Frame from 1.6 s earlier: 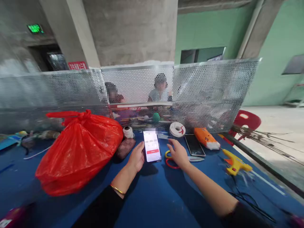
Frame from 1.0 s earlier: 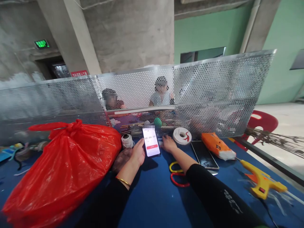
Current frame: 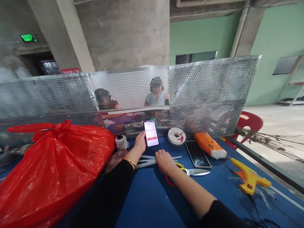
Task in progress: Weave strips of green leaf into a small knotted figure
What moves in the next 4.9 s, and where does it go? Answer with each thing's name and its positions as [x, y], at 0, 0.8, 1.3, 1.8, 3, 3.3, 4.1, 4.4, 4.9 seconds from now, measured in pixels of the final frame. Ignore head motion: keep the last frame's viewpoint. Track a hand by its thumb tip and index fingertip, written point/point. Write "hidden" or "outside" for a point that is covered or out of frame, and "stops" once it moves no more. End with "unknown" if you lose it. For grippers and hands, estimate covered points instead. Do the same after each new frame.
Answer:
smartphone with lit screen: [151, 134] [158, 132] [159, 135] stops
bunch of translucent glue sticks: [151, 161] [152, 160] [152, 161] [151, 156] [142, 165] stops
red plastic bag of leaves: [55, 170] [55, 170] [55, 170] [55, 170] [56, 194] [58, 191] [57, 190] [60, 192] [63, 190]
left hand: [147, 130]/[147, 131] [154, 129]/[155, 130] [146, 131]/[146, 130] [122, 163]/[119, 152] [62, 155]/[67, 153] [67, 153]/[74, 149] [55, 158]/[61, 157] [62, 162]/[64, 159] [67, 163]/[70, 160]
right hand: [158, 160]/[157, 157] [159, 159]/[157, 159] [160, 159]/[157, 158] [161, 157]/[159, 157] [79, 150]/[77, 149] [81, 155]/[78, 152] [78, 153]/[70, 153] [76, 152]/[75, 152] [81, 156]/[78, 155]

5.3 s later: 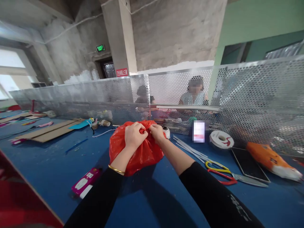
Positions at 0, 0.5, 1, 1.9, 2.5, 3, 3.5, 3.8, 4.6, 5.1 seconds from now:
narrow rolled yellow-green leaf: hidden hidden hidden hidden hidden hidden hidden hidden [179, 167] outside
left hand: [143, 131]/[145, 130] [143, 132]/[143, 131] [143, 136]/[145, 136] [109, 133]/[109, 130] [132, 132]/[138, 129] [144, 147]/[138, 149] [137, 154]/[139, 151] [131, 154]/[131, 140] [144, 152]/[147, 147] [152, 136]/[153, 131]
right hand: [149, 126]/[146, 129] [149, 126]/[146, 126] [150, 123]/[149, 126] [167, 118]/[169, 113] [150, 133]/[148, 129] [161, 175]/[157, 179] [156, 143]/[152, 141] [154, 143]/[152, 142] [169, 131]/[167, 132] [200, 174]/[198, 176]

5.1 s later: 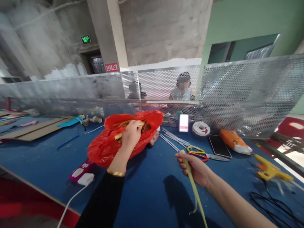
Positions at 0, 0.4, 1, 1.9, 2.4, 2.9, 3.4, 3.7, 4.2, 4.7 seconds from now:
narrow rolled yellow-green leaf: [194, 187] [222, 194] [218, 191] [192, 191] [187, 192] [163, 145] [141, 134] stops
broad pale green leaf: [128, 131] [152, 148] [166, 172] [166, 178] [173, 179] [170, 175] [175, 176] [195, 185] [185, 164] [180, 158]
left hand: [140, 127]/[142, 123] [150, 148]/[148, 142] [172, 144]/[172, 144] [163, 149]/[163, 148] [171, 156]/[171, 155] [166, 152]/[167, 153] [172, 150]/[171, 149] [190, 160]/[188, 160] [178, 154]/[176, 153] [183, 163]/[181, 155]
right hand: [178, 154]/[177, 155] [216, 158]/[214, 160] [212, 163]/[211, 160] [185, 154]/[186, 150] [174, 162]/[177, 166] [166, 145]/[167, 148] [169, 155]/[172, 152] [192, 171]/[195, 176] [196, 180]/[195, 182] [191, 179]/[194, 189]

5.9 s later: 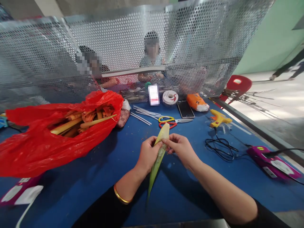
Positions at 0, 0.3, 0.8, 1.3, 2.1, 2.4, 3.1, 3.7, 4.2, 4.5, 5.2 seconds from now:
broad pale green leaf: [158, 157] [158, 158] [157, 159] [157, 160] [157, 160] [158, 163] [158, 162] [157, 164] [159, 166] [158, 168] [154, 162]
left hand: [165, 141]/[164, 143] [165, 141]/[164, 144] [165, 141]/[163, 145] [162, 142]/[162, 146] [166, 140]/[163, 144] [164, 140]/[162, 143] [165, 140]/[165, 144] [163, 143]/[162, 146] [164, 143]/[162, 147] [165, 143]/[163, 147] [156, 137]/[156, 141]
right hand: [162, 140]/[166, 144] [163, 141]/[165, 144] [162, 143]/[166, 145] [164, 144]/[167, 147] [164, 142]/[163, 143] [166, 143]/[167, 145] [166, 141]/[166, 145] [165, 143]/[169, 149] [167, 140]/[167, 146] [167, 138]/[165, 142] [156, 151]/[159, 152]

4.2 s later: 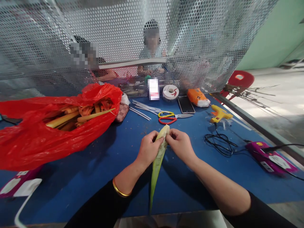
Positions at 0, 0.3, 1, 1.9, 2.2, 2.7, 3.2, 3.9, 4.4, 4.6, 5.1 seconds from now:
broad pale green leaf: [158, 160] [157, 162] [153, 156] [162, 147] [161, 147] [164, 146] [162, 143] [158, 137] [160, 140] [159, 139] [159, 138]
left hand: [163, 138]/[162, 142] [164, 138]/[163, 142] [155, 132]/[155, 136] [159, 134]/[159, 135] [158, 134]/[157, 134] [159, 134]/[160, 135] [160, 135]/[160, 136] [160, 135]/[157, 135] [159, 136]/[160, 136] [158, 134]/[158, 133] [160, 135]/[161, 136]
right hand: [166, 135]/[166, 140] [166, 133]/[165, 137] [156, 145]/[158, 147] [164, 137]/[166, 143] [163, 136]/[165, 143] [164, 135]/[166, 142] [164, 135]/[166, 142] [163, 138]/[165, 144] [163, 135]/[165, 142] [161, 136]/[163, 142] [164, 134]/[165, 140]

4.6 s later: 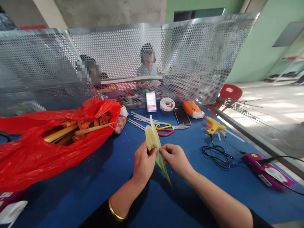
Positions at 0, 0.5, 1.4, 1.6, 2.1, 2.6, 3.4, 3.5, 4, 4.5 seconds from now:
broad pale green leaf: [158, 152] [157, 151] [153, 143] [153, 142] [152, 139] [150, 138] [143, 136] [141, 135] [134, 132] [166, 154]
thin pale leaf strip: [156, 135] [159, 134] [161, 136] [161, 137] [166, 144] [163, 143] [168, 142] [168, 144] [177, 137] hidden
left hand: [156, 148]/[157, 146] [158, 148]/[159, 149] [157, 148]/[157, 148] [157, 147]/[157, 148] [155, 146]/[156, 147] [155, 146]/[155, 146] [152, 146]/[152, 147] [151, 146]/[151, 146] [144, 142]/[143, 142] [171, 171]/[170, 168]
right hand: [160, 149]/[162, 156] [162, 147]/[164, 154] [161, 148]/[161, 155] [161, 147]/[160, 154] [160, 151]/[161, 158] [160, 147]/[159, 152] [164, 142]/[163, 144] [166, 140]/[165, 142] [176, 135]/[172, 136] [167, 141]/[167, 142]

